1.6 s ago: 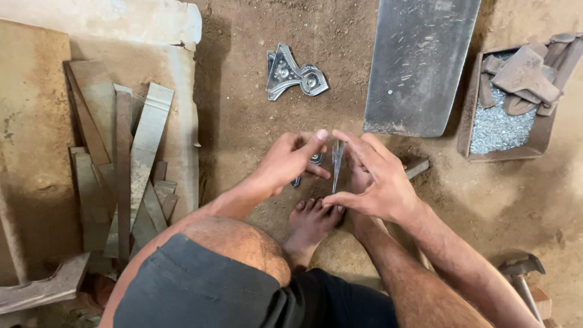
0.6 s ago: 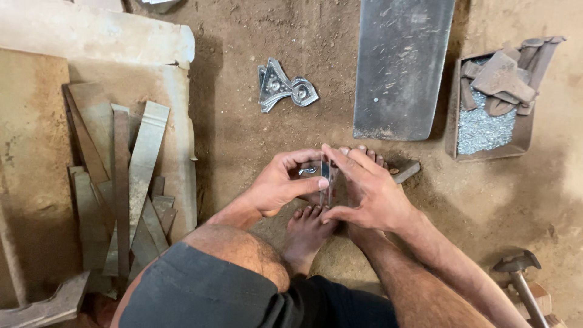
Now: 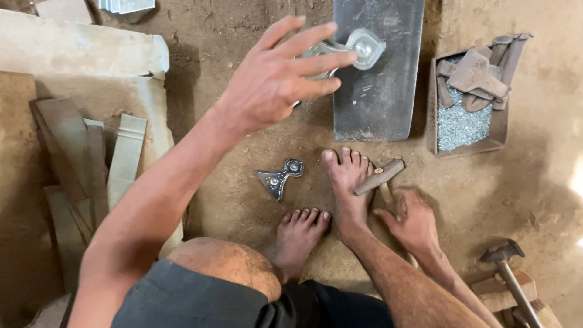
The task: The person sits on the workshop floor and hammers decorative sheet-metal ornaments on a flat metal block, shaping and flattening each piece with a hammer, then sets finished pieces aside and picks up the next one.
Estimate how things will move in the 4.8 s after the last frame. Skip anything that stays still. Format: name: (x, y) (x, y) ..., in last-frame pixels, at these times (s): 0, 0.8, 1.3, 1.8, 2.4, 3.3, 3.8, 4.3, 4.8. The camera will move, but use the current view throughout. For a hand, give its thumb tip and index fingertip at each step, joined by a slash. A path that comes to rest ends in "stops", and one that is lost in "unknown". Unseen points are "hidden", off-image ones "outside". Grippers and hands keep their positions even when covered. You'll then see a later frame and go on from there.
wooden-handled cross-peen hammer: (387, 197) (437, 200) (427, 169) (424, 156) (409, 150) (395, 196) (375, 184) (371, 163) (371, 163)
embossed sheet-metal ornament: (339, 53) (339, 69) (340, 80) (341, 80) (340, 79) (354, 74) (296, 76) (282, 86) (279, 67)
left hand: (297, 77)/(333, 79) (320, 55)/(319, 64) (322, 73)/(321, 79) (324, 72)/(322, 81) (324, 71)/(319, 82) (350, 77)/(306, 41) (281, 68)/(278, 72) (289, 58)/(283, 68) (297, 52)/(291, 59)
right hand: (379, 213)/(396, 195) (439, 231)/(451, 244) (434, 209)/(442, 206) (428, 192)/(440, 198) (415, 185)/(432, 191) (412, 212)/(413, 212) (391, 182)/(391, 184) (386, 177)/(385, 175) (326, 115)/(326, 112)

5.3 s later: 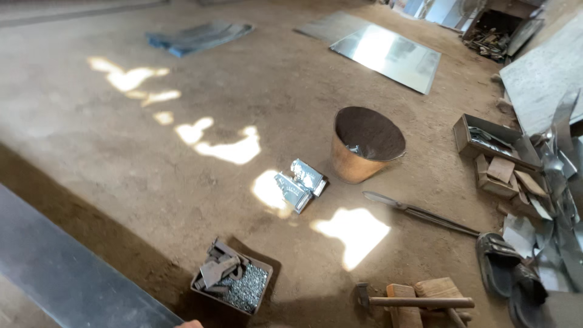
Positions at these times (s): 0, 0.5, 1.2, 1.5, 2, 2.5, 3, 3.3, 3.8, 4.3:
left hand: (215, 303)/(210, 305) (167, 317)/(158, 314) (85, 320)/outside outside outside outside/(289, 320) outside outside outside outside

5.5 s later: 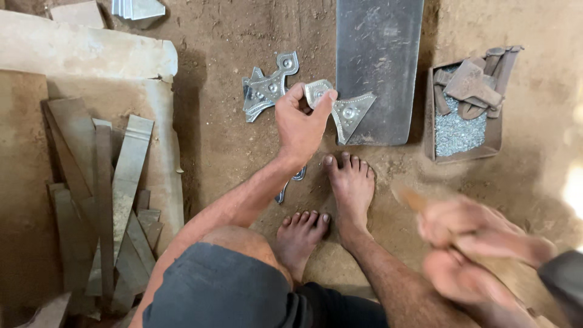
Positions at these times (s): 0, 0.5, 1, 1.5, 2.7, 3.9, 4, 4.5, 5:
wooden-handled cross-peen hammer: (465, 241) (392, 194) (389, 203) (389, 203) (389, 199) (404, 153) (425, 181) (421, 198) (403, 201)
embossed sheet-metal ornament: (340, 108) (313, 108) (286, 186) stops
embossed sheet-metal ornament: (273, 82) (273, 82) (273, 82) (277, 87) (332, 100) (331, 105) (332, 105) (333, 103) (334, 96)
left hand: (332, 93)/(326, 99) (305, 93)/(305, 93) (298, 161)/(290, 140) (260, 95)/(253, 79) (325, 93)/(325, 95) (329, 97)/(323, 105) (329, 98)/(323, 106) (331, 96)/(324, 104) (336, 97)/(326, 73)
right hand: (448, 250)/(453, 241) (406, 203)/(409, 207) (408, 203)/(405, 196) (389, 194)/(387, 190) (388, 220)/(398, 215) (411, 192)/(422, 195) (413, 193)/(430, 173) (392, 202)/(410, 192) (402, 212)/(413, 213)

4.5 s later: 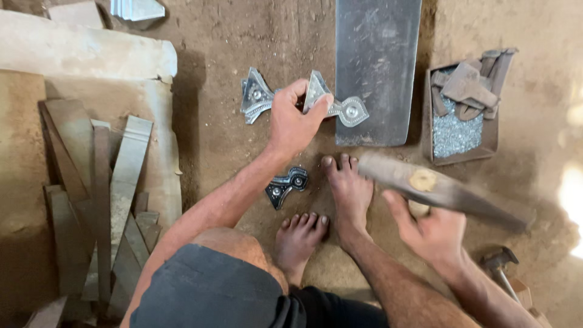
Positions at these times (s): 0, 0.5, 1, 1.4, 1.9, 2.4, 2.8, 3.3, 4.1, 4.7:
wooden-handled cross-peen hammer: (421, 199) (402, 202) (391, 206) (391, 206) (391, 206) (403, 207) (417, 178) (407, 163) (398, 206) (386, 201)
embossed sheet-metal ornament: (332, 105) (334, 98) (358, 114) (348, 119) (311, 94) (339, 108) (340, 109) (339, 108) (321, 102) (288, 190)
left hand: (330, 97)/(323, 105) (335, 98)/(326, 75) (343, 101)/(348, 70) (341, 135)/(335, 137) (305, 74)/(301, 79) (327, 88)/(325, 92) (334, 91)/(329, 99) (334, 92)/(330, 96) (320, 90)/(317, 88) (287, 125)/(287, 90)
right hand: (392, 203)/(409, 193) (401, 213)/(412, 214) (417, 199)/(414, 192) (408, 171)/(409, 163) (374, 140)/(380, 125) (411, 236)/(420, 237) (410, 186)/(424, 179) (414, 190)/(428, 188) (405, 221)/(415, 217) (418, 201)/(414, 195)

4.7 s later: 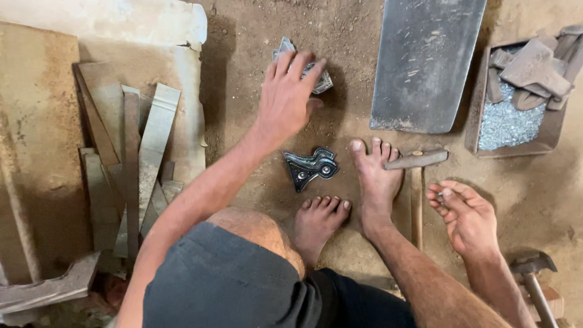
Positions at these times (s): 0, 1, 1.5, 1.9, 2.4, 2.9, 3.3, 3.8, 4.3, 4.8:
wooden-handled cross-peen hammer: (416, 187) (416, 187) (458, 202) (447, 140) (488, 187) (486, 194) (432, 150) (423, 187) stops
embossed sheet-metal ornament: (301, 71) (392, 24) (380, 76) (379, 76) (380, 75) (380, 73) (383, 72) (389, 67) (360, 44) (378, 85)
left hand: (317, 102)/(320, 64) (374, 21)/(369, 19) (366, 72)/(359, 82) (366, 71)/(351, 88) (368, 72)/(351, 87) (371, 67)/(354, 82) (375, 63)/(360, 72) (369, 92)/(364, 90) (344, 33)/(346, 32) (362, 73)/(365, 70)
right hand: (450, 195)/(445, 188) (413, 170)/(429, 164) (455, 236)/(469, 231) (452, 184)/(468, 186) (461, 186)/(475, 189) (466, 204)/(464, 201) (428, 174)/(441, 176) (457, 188)/(457, 182) (378, 100)/(393, 91) (422, 212)/(431, 208)

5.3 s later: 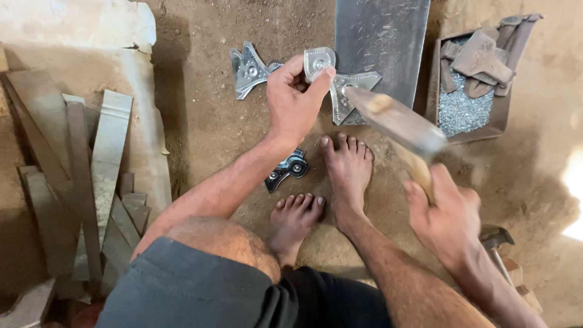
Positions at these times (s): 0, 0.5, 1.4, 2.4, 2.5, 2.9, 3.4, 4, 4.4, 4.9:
wooden-handled cross-peen hammer: (408, 153) (413, 148) (393, 177) (386, 183) (386, 183) (386, 183) (433, 173) (408, 130) (503, 203) (388, 180)
embossed sheet-metal ornament: (339, 85) (338, 84) (308, 109) (282, 177) stops
embossed sheet-metal ornament: (255, 71) (255, 71) (255, 71) (281, 60) (333, 46) (348, 29) (338, 74) (340, 72) (341, 70) (346, 46)
left hand: (330, 70)/(328, 69) (329, 70)/(327, 70) (308, 96)/(311, 87) (299, 80)/(292, 25) (337, 73)/(341, 12) (335, 31)/(323, 23) (328, 73)/(321, 91) (330, 70)/(319, 90) (331, 66)/(319, 85) (337, 55)/(299, 13)
right hand: (407, 174)/(422, 172) (416, 180)/(430, 181) (408, 194)/(409, 190) (386, 142)/(389, 142) (358, 103)/(370, 102) (378, 190)/(396, 176) (428, 212)/(438, 210) (414, 169)/(432, 172) (451, 202)/(448, 182) (399, 196)/(399, 195)

